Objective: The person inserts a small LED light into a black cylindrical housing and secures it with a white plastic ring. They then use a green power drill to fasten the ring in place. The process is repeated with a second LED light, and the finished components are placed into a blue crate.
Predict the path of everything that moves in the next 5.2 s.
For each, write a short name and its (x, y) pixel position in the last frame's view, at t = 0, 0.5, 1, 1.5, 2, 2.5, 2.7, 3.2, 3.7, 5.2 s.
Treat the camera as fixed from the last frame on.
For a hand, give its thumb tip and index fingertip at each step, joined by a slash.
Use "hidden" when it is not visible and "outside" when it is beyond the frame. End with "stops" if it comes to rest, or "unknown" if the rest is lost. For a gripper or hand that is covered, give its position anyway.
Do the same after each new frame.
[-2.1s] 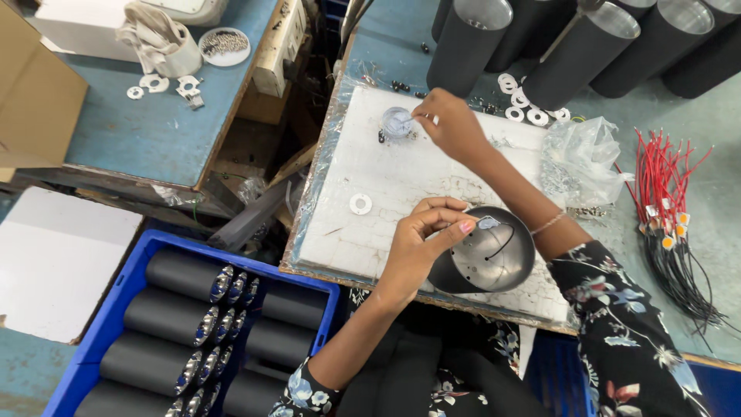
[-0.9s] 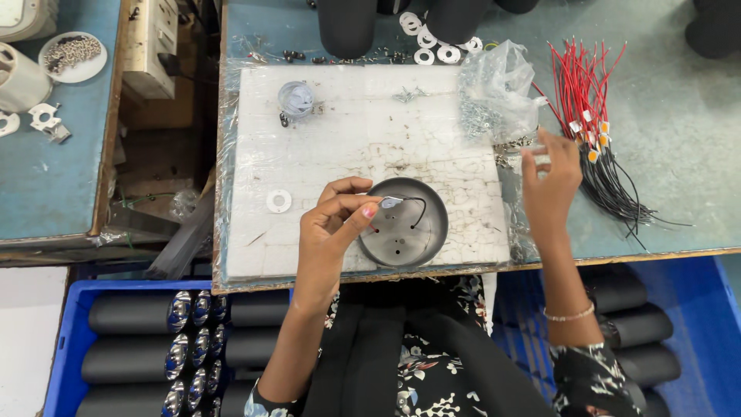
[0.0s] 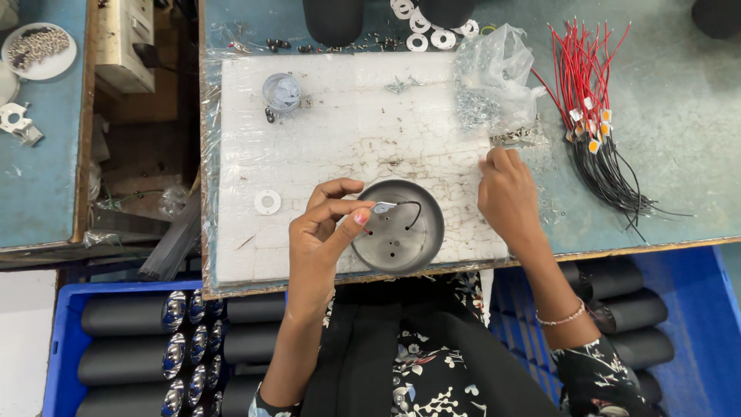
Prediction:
small LED chip with wires: (383, 207) (386, 207) (391, 223) (390, 223) (399, 219) (398, 224) (395, 226) (395, 225) (398, 227) hidden
left hand: (365, 214)/(372, 207) (367, 216)/(374, 210) (372, 233)/(375, 216) (354, 228)/(359, 225) (369, 230)/(372, 218) (367, 217)/(372, 207) (370, 228)/(370, 214) (390, 231)/(370, 233) (389, 238)/(374, 231) (390, 236)/(385, 216)
right hand: (484, 179)/(481, 171) (494, 186)/(482, 183) (447, 232)/(440, 205) (424, 230)/(421, 216) (416, 228)/(416, 219) (415, 229)/(417, 225) (416, 228)/(414, 224) (414, 230)/(412, 220) (411, 227)/(411, 216) (428, 270)/(400, 240)

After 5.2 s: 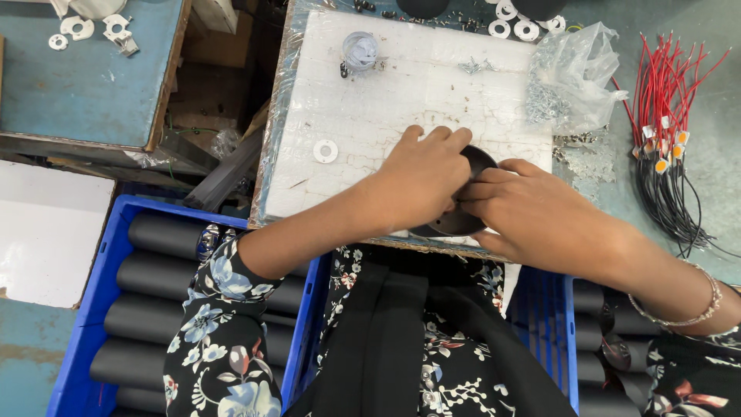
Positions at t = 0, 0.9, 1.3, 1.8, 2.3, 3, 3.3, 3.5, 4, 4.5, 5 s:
black cylindrical housing: (456, 192) (450, 192) (458, 191) (462, 191) (463, 192) stops
left hand: (447, 204)/(446, 183) (432, 196)/(430, 182) (433, 192)/(435, 179) (443, 191)/(442, 177) (434, 194)/(437, 180) (452, 198)/(446, 179) (437, 197)/(435, 185) stops
right hand: (482, 243)/(458, 209) (472, 244)/(459, 205) (474, 246)/(458, 211) (470, 247)/(464, 212) (458, 254)/(462, 212) (448, 261)/(468, 220) (446, 258)/(462, 219) (440, 262)/(467, 224) (447, 259)/(468, 220) (440, 258)/(475, 230) (459, 259)/(475, 227)

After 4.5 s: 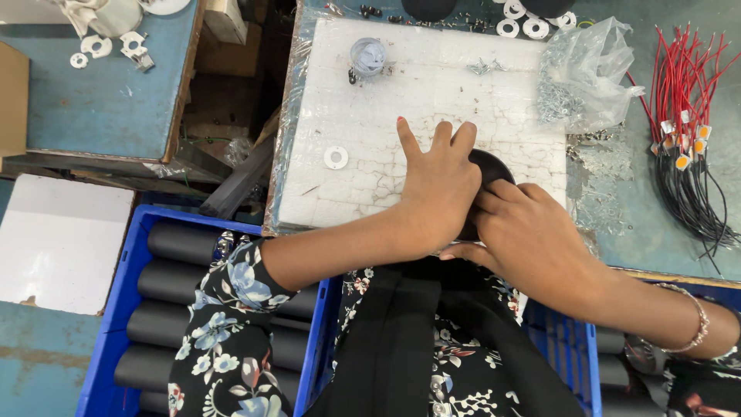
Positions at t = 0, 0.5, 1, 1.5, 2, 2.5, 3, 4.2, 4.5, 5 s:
black cylindrical housing: (479, 192) (479, 197) (479, 197) (478, 196) (478, 195) (468, 201) (465, 203) (461, 210) stops
left hand: (452, 201)/(450, 188) (453, 202)/(449, 190) (452, 205)/(448, 192) (453, 205)/(451, 191) (449, 206)/(452, 188) (448, 206)/(452, 189) (446, 207)/(445, 195) (453, 265)/(418, 168) (456, 264)/(424, 172) (458, 267)/(427, 174)
right hand: (453, 262)/(487, 234) (472, 263)/(488, 231) (460, 265)/(487, 229) (479, 260)/(479, 217) (482, 263)/(492, 229) (476, 262)/(467, 215) (493, 248)/(464, 217) (554, 27)/(546, 33) (462, 201)/(457, 196) (456, 200)/(459, 193)

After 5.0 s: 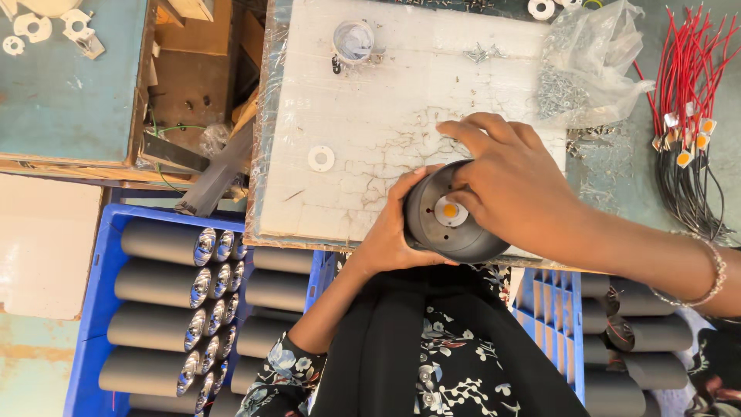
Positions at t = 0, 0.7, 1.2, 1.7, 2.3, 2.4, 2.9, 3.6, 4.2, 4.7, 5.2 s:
black cylindrical housing: (456, 213) (464, 217) (465, 223) (464, 226) (464, 231) (464, 231) (471, 225) (475, 212) (475, 207) (482, 206) (486, 206)
small metal screw: hidden hidden hidden hidden hidden hidden hidden hidden (582, 142) (579, 105) (576, 54)
left hand: (453, 266)/(421, 170) (462, 294)/(464, 213) (437, 211)/(439, 209) (442, 208)/(441, 211) (443, 213)/(445, 213) (443, 215)/(448, 214) (448, 215)/(453, 208) (452, 208)/(458, 197) (451, 205)/(455, 195) (453, 208)/(464, 191) (463, 209)/(472, 193)
right hand: (453, 202)/(457, 193) (462, 260)/(458, 213) (459, 263)/(456, 209) (457, 261)/(453, 209) (457, 259)/(452, 216) (458, 259)/(453, 214) (462, 242)/(452, 181) (468, 232)/(452, 171) (585, 151)/(594, 145) (585, 145)/(595, 145) (596, 139)/(604, 136)

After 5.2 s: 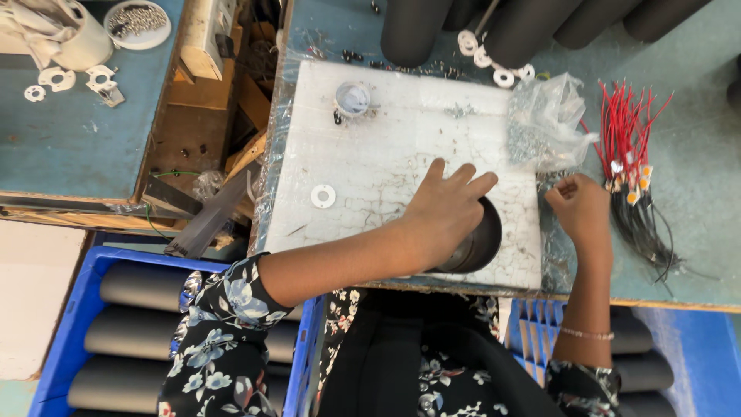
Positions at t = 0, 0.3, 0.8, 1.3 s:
small metal screw: (524, 118) (518, 89) (476, 20) hidden
right hand: (551, 188)/(557, 186) (524, 98)/(524, 86) (476, 19)/(473, 23) outside/(490, 8)

